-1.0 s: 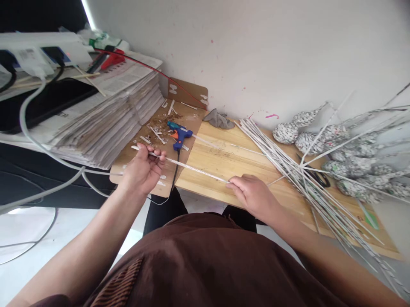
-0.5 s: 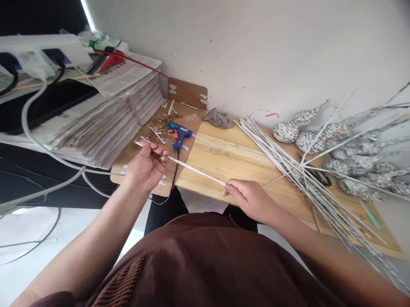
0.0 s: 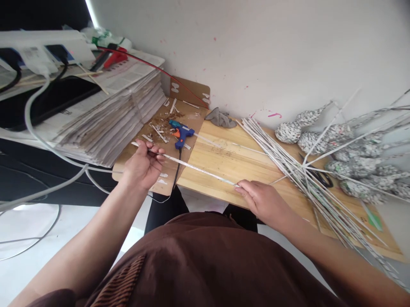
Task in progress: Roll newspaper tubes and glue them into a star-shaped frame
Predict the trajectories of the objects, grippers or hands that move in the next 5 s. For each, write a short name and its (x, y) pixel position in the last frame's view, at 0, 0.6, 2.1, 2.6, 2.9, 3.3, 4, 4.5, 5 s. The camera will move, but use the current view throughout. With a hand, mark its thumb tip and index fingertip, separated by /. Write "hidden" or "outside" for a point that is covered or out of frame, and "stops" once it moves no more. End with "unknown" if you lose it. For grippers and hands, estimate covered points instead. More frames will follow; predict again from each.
rolled newspaper tube: (201, 171) (203, 179) (197, 170) (201, 172) (202, 170) (211, 175) (210, 175) (209, 177) (209, 180)
left hand: (139, 138)/(148, 146) (148, 138)/(158, 147) (140, 141)/(150, 148) (137, 138)/(148, 146) (140, 138)/(150, 145) stops
right hand: (236, 191)/(237, 196) (217, 187)/(213, 198) (282, 253)/(261, 231) (256, 194)/(255, 209) (245, 192)/(247, 197) (244, 187)/(246, 204) (245, 190)/(244, 207) (241, 189)/(234, 202) (236, 194)/(237, 204)

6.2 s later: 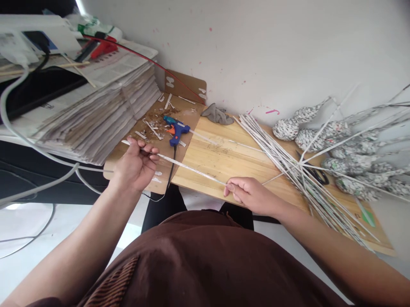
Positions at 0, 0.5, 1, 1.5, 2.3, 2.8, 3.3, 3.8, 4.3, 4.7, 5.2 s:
rolled newspaper tube: (205, 175) (206, 178) (206, 179) (208, 182) (205, 179) (206, 185) (202, 179) (219, 198) (195, 174) (213, 196) (221, 203)
left hand: (130, 136)/(140, 144) (136, 136)/(146, 146) (136, 137)/(149, 147) (137, 137)/(150, 149) (141, 138)/(152, 150) (145, 140)/(154, 152) (148, 144)/(158, 155) (151, 145)/(161, 156) (155, 147)/(166, 157) (161, 146)/(172, 156) (164, 148)/(176, 158)
right hand: (227, 185)/(227, 196) (217, 183)/(218, 196) (212, 185)/(216, 194) (215, 184)/(214, 195) (206, 180)/(207, 191) (201, 182)/(204, 195) (198, 179)/(199, 188) (195, 176)/(197, 193) (195, 178)/(198, 182) (191, 175)/(187, 191) (187, 177)/(189, 189)

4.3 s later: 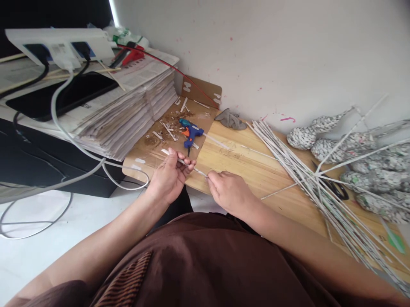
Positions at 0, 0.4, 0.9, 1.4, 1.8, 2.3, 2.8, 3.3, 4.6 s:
rolled newspaper tube: (208, 177) (226, 200) (234, 208) (223, 200) (224, 201) (223, 203) (212, 185) (214, 187) (219, 197)
left hand: (172, 148)/(182, 158) (179, 147)/(188, 157) (182, 149)/(192, 160) (181, 149)/(190, 160) (182, 149)/(190, 160) (183, 150)/(190, 161) (174, 145)/(182, 155) (169, 141)/(177, 153) (180, 149)/(187, 160)
right hand: (208, 180)/(210, 185) (206, 177)/(200, 192) (202, 179)/(202, 191) (204, 178)/(200, 191) (202, 176)/(198, 187) (199, 178)/(198, 190) (209, 189)/(209, 191) (218, 184)/(219, 199) (206, 183)/(208, 193)

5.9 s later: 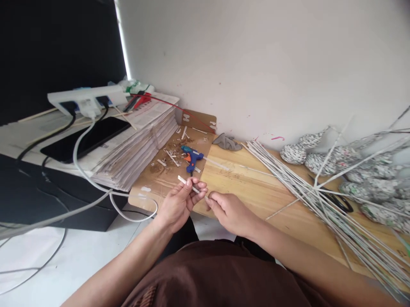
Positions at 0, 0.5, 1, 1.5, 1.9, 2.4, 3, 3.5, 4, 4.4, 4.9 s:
rolled newspaper tube: (208, 198) (227, 226) (227, 223) (227, 223) (229, 220) (219, 222) (207, 223) (198, 216) (197, 209) stops
blue hot glue gun: (193, 156) (193, 156) (193, 156) (193, 156) (193, 156) (193, 156) (193, 156) (194, 150) (212, 155) (210, 168) (211, 175)
left hand: (193, 181)/(198, 181) (194, 184)/(197, 182) (196, 186)/(198, 183) (199, 186)/(199, 174) (205, 191)/(200, 177) (197, 192)/(189, 188) (181, 190)/(177, 189) (171, 186)/(171, 184) (173, 179)/(172, 176) (176, 176)/(177, 172) (178, 173)/(179, 168)
right hand: (207, 199)/(210, 210) (205, 197)/(207, 214) (207, 191)/(207, 196) (187, 190)/(189, 188) (190, 186)/(194, 190) (186, 182)/(194, 186) (191, 162)/(195, 172) (192, 157)/(194, 161) (207, 162)/(209, 172) (209, 180)/(201, 182) (207, 189)/(206, 192)

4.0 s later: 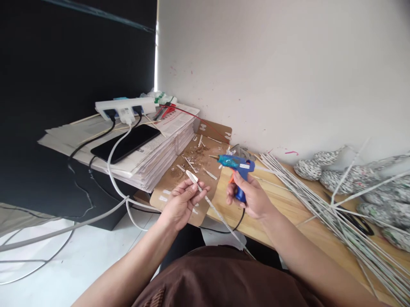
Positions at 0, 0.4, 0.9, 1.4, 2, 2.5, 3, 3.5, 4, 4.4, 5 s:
rolled newspaper tube: (221, 217) (224, 216) (224, 216) (223, 214) (221, 213) (221, 214) (217, 211) (213, 207) (216, 209) (217, 191) (222, 198)
blue hot glue gun: (238, 167) (239, 180) (240, 185) (237, 186) (234, 187) (234, 188) (225, 161) (209, 154) (209, 158) stops
left hand: (198, 185)/(197, 183) (203, 183)/(203, 179) (206, 181)/(205, 176) (205, 182)/(204, 177) (204, 182)/(203, 177) (202, 182)/(201, 178) (196, 183)/(194, 178) (195, 182)/(194, 178) (199, 182)/(197, 177) (205, 180)/(203, 177) (208, 186)/(208, 184)
right hand: (234, 173)/(232, 182) (237, 190)/(226, 191) (235, 198)/(230, 201) (231, 200)/(234, 211) (228, 201)/(229, 203) (229, 200)/(228, 194) (220, 171)/(222, 172) (207, 155)/(207, 168) (205, 176)/(208, 185) (218, 192)/(216, 195) (220, 202)/(220, 201)

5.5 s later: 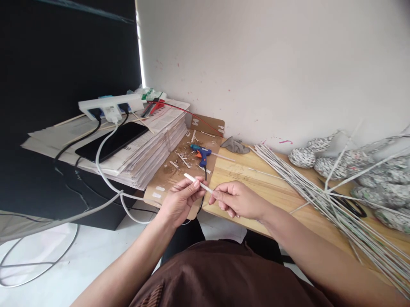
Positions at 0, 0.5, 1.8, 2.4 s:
rolled newspaper tube: (213, 193) (214, 193) (239, 219) (237, 215)
left hand: (199, 183)/(199, 179) (202, 184)/(202, 182) (210, 190)/(209, 184) (212, 189)/(212, 186)
right hand: (212, 192)/(212, 205) (215, 194)/(215, 203) (224, 199)/(224, 216) (227, 202)/(224, 218)

